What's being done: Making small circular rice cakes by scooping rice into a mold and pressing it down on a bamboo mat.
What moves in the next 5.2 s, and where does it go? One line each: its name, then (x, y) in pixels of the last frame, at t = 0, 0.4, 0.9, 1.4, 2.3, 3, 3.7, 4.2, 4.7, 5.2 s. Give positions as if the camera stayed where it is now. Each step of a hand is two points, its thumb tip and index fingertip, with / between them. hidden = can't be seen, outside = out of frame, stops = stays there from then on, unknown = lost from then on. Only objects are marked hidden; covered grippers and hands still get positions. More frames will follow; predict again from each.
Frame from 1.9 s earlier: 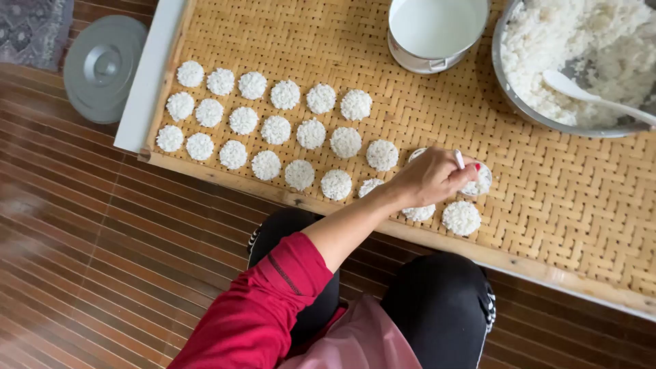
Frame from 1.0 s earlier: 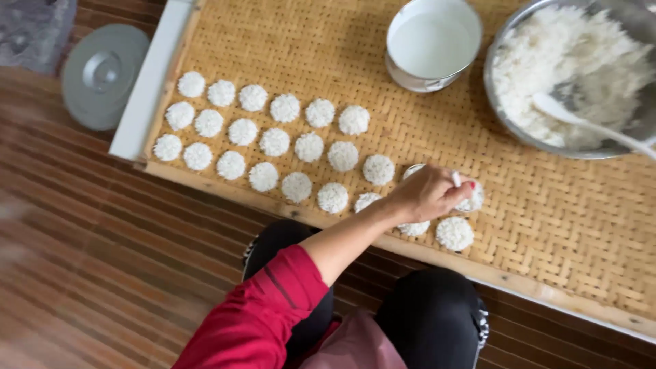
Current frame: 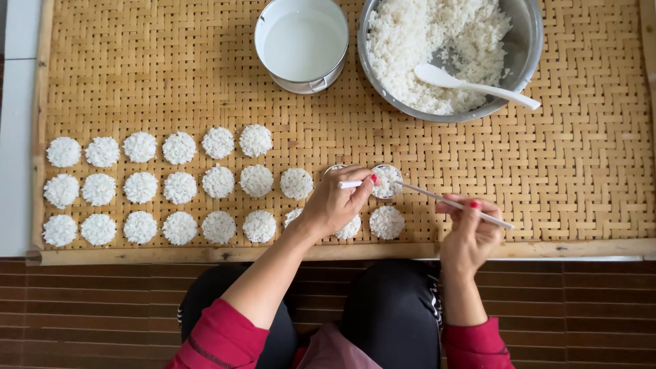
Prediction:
white chopstick: (453, 204) (461, 206) (456, 209) (448, 205) (448, 200) (440, 190) (443, 194) (438, 198) (444, 204) (459, 204)
right hand: (479, 201)/(473, 202) (493, 208)/(482, 207) (486, 208)/(476, 208) (480, 205)/(473, 205) (474, 198)/(465, 197) (467, 188)/(457, 188) (468, 191)/(458, 192) (466, 195)/(456, 196) (475, 201)/(465, 201) (492, 202)/(482, 203)

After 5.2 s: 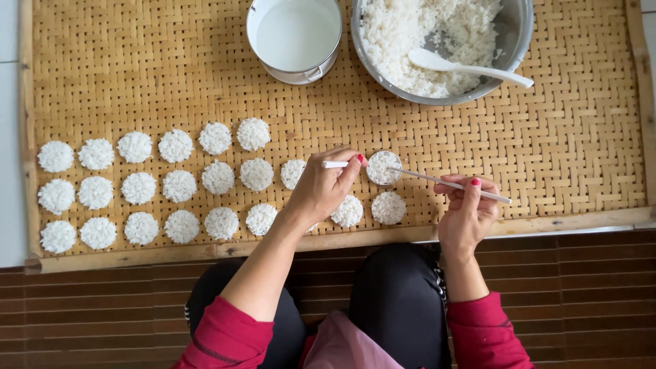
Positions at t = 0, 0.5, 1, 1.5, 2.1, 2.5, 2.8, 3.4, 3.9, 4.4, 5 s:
white chopstick: (449, 184) (451, 185) (446, 178) (454, 171) (460, 179) (456, 181) (461, 186) (458, 180) (475, 178) stops
right hand: (481, 180)/(471, 182) (483, 181)/(474, 182) (479, 173)/(469, 175) (480, 167)/(471, 169) (490, 175)/(480, 177) (490, 178)/(482, 180) (493, 183)/(484, 185) (490, 176)/(481, 176) (506, 175)/(495, 177) (507, 172)/(497, 175) (502, 172)/(490, 174)

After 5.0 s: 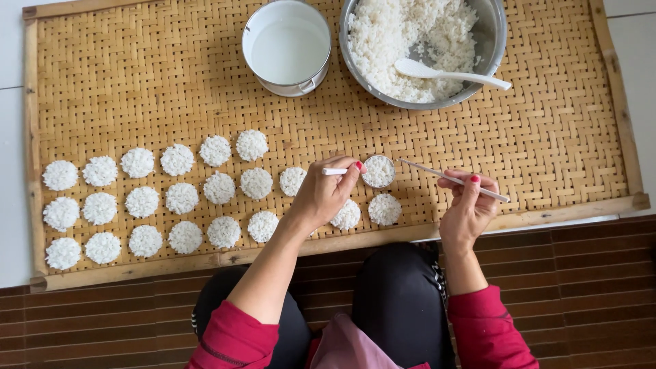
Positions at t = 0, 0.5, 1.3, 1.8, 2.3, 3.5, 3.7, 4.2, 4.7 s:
white chopstick: (455, 180) (453, 179) (442, 180) (433, 179) (393, 185) (383, 191) (395, 194) (434, 189) (452, 196)
right hand: (481, 174)/(471, 177) (482, 178)/(472, 179) (467, 174)/(457, 177) (461, 171)/(448, 175) (396, 174)/(390, 178) (377, 184)/(376, 189) (397, 187)/(391, 190) (447, 180)/(433, 181) (472, 187)/(456, 190)

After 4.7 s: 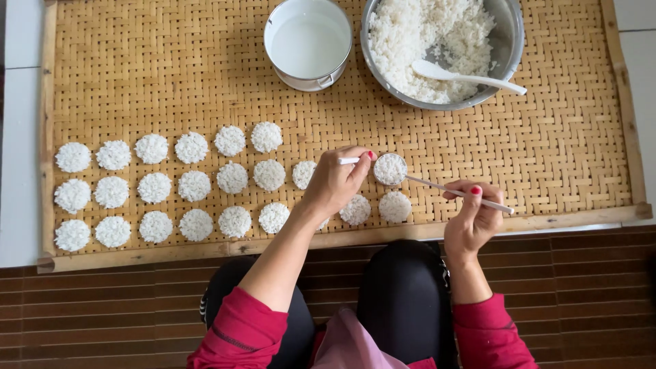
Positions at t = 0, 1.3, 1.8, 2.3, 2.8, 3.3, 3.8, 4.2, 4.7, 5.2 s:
white chopstick: (353, 160) (285, 168) (206, 162) (201, 153) (177, 150) (171, 142) (190, 141) (199, 138) stops
white chopstick: (458, 193) (281, 117) (188, 130) (183, 123) (155, 119) (146, 108) (170, 110) (183, 109) (185, 109) (187, 106)
white plastic rice spoon: (465, 78) (465, 78) (465, 78) (465, 78) (465, 78) (465, 78) (482, 64) outside (487, 29) (477, 55)
small ring mold: hidden (335, 187) (349, 174) (349, 171) (318, 149) (304, 135) stops
left hand: (370, 155)/(377, 157) (299, 147)/(307, 147) (213, 145)/(230, 143) (204, 133)/(225, 133) (181, 129)/(203, 128) (176, 119)/(198, 117) (200, 120)/(219, 115) (208, 118)/(227, 117) stops
right hand: (478, 185)/(462, 187) (358, 166)/(355, 139) (350, 190)/(347, 147) (347, 189)/(346, 143) (314, 160)/(314, 116) (296, 150)/(298, 111) (499, 66)/(501, 61) (532, 5)/outside (516, 30)/(499, 25) (491, 62)/(484, 53)

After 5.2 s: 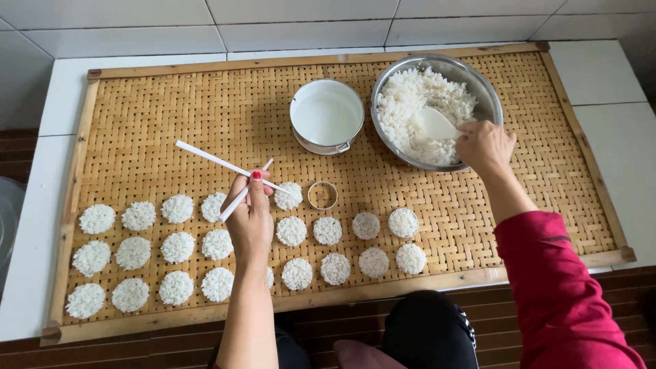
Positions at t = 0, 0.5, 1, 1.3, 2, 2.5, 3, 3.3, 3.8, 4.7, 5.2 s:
white chopstick: (244, 193) (245, 192) (247, 191) (248, 192) (248, 193) (249, 193) (247, 192) (247, 191) (276, 195) (278, 194) (303, 209)
white chopstick: (234, 168) (237, 169) (238, 167) (241, 168) (243, 170) (244, 171) (240, 169) (240, 168) (278, 172) (278, 167) (318, 170)
white plastic rice spoon: (455, 132) (452, 137) (455, 139) (456, 144) (458, 144) (462, 147) (457, 151) (457, 146) (363, 176) (386, 161) (424, 156)
left hand: (255, 176)/(269, 176) (257, 175)/(270, 177) (259, 175)/(272, 177) (260, 176)/(273, 178) (262, 178)/(275, 179) (261, 178)/(274, 179) (259, 177)/(272, 179) (264, 178)/(273, 174) (284, 184)/(291, 183) (288, 180)/(292, 183) (312, 191)/(316, 193)
right hand: (467, 138)/(459, 131) (458, 143)/(456, 136) (463, 145)/(460, 137) (462, 147)/(459, 138) (463, 151)/(461, 143) (475, 147)/(467, 139) (466, 156)/(462, 146) (467, 153)/(464, 142) (371, 182)/(366, 173) (403, 162)/(397, 159) (366, 169)/(360, 148)

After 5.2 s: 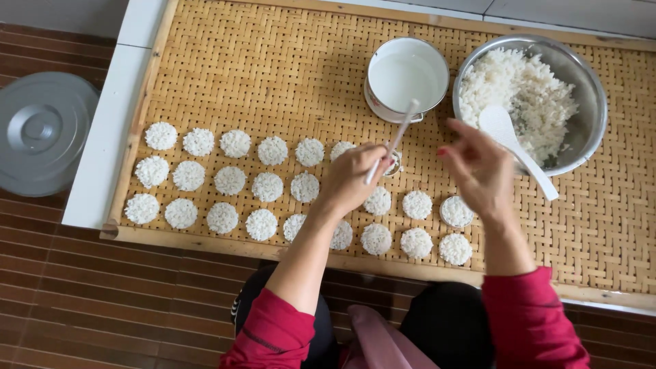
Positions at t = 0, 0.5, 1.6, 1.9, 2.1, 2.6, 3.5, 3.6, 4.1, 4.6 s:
white chopstick: (371, 172) (360, 161) (354, 154) (350, 154) (356, 156) (353, 154) (379, 162) (379, 162) (381, 162) (375, 159)
white chopstick: (398, 136) (417, 182) (406, 181) (407, 178) (416, 173) (431, 172) (445, 165) (451, 169) (438, 164) (446, 170)
left hand: (385, 157)/(388, 160) (373, 154)/(376, 155) (369, 146)/(371, 158) (369, 147)/(373, 160) (375, 152)/(378, 162) (371, 148)/(376, 157) (397, 152)/(400, 155) stops
right hand: (452, 147)/(453, 124) (422, 177)/(414, 176) (408, 180)/(402, 180) (411, 177)/(403, 176) (424, 172)/(414, 171) (440, 171)/(427, 170) (453, 162)/(442, 162) (458, 164)/(446, 164) (447, 162)/(437, 163) (452, 165)/(440, 165)

